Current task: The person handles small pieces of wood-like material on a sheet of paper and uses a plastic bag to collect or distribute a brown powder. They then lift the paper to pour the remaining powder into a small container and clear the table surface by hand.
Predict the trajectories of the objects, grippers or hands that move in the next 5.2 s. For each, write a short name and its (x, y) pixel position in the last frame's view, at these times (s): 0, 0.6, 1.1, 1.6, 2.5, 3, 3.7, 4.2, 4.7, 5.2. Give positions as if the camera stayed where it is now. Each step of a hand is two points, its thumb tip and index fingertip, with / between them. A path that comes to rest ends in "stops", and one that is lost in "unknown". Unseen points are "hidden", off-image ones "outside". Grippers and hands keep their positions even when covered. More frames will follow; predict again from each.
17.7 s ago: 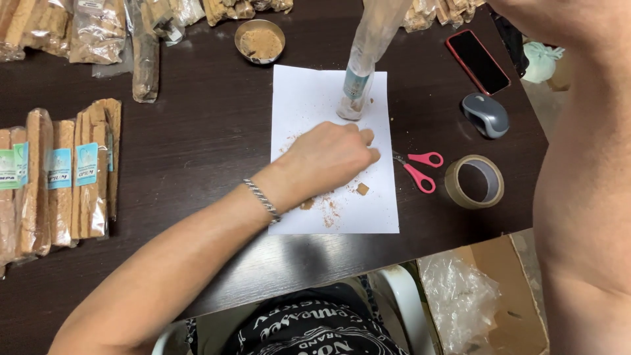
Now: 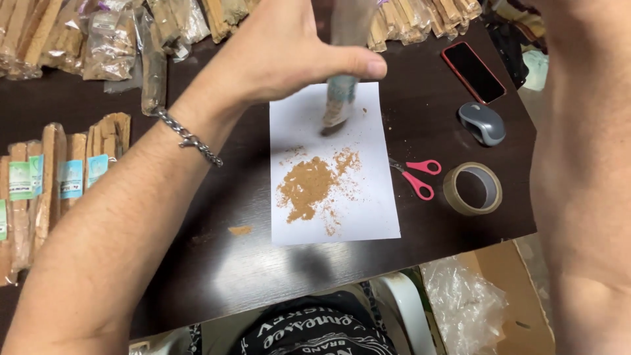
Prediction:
clear plastic bag with blue label: (347, 49) (183, 143) (156, 159) stops
white sheet of paper: (332, 163) (332, 163) (332, 163) (332, 163) (332, 163) (334, 166) (373, 138) (373, 146) (359, 144) (258, 102)
small round metal tin: hidden (264, 60) (264, 60) (272, 54) (252, 173) (252, 181) stops
left hand: (381, 69)/(350, 16) (196, 79)/(210, 103) (230, 84)/(197, 46) (291, 75)/(253, 27) (277, 200)/(238, 126) (283, 131)/(263, 111) (318, 120)/(312, 126) (325, 124)/(322, 135) (318, 120)/(317, 132) (204, 75)/(201, 91)

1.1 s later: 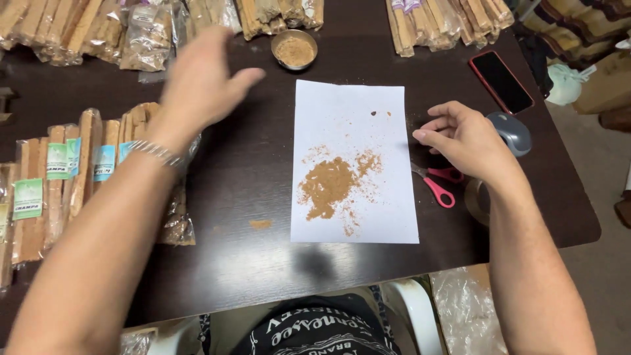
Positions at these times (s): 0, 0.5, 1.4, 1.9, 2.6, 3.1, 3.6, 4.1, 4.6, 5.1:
white sheet of paper: (353, 162) (353, 162) (353, 162) (354, 160) (394, 135) (394, 143) (382, 138) (288, 87) (257, 89) (262, 96)
small round metal tin: (294, 50) (300, 46) (273, 162) (271, 170) stops
left hand: (258, 73)/(229, 34) (315, 69)/(282, 19) (296, 189)/(263, 114) (305, 122)/(287, 102) (340, 114)/(333, 120) (347, 118)/(343, 129) (342, 113)/(339, 125) (235, 60)/(231, 75) (212, 65)/(187, 94) (226, 93)/(212, 115)
right hand: (419, 136)/(426, 118) (392, 127)/(409, 106) (395, 98)/(408, 80) (396, 142)/(397, 128) (427, 128)/(426, 120) (427, 137)/(426, 134) (410, 119)/(419, 128) (329, 58)/(353, 67) (312, 68)/(336, 86) (312, 88)/(338, 112)

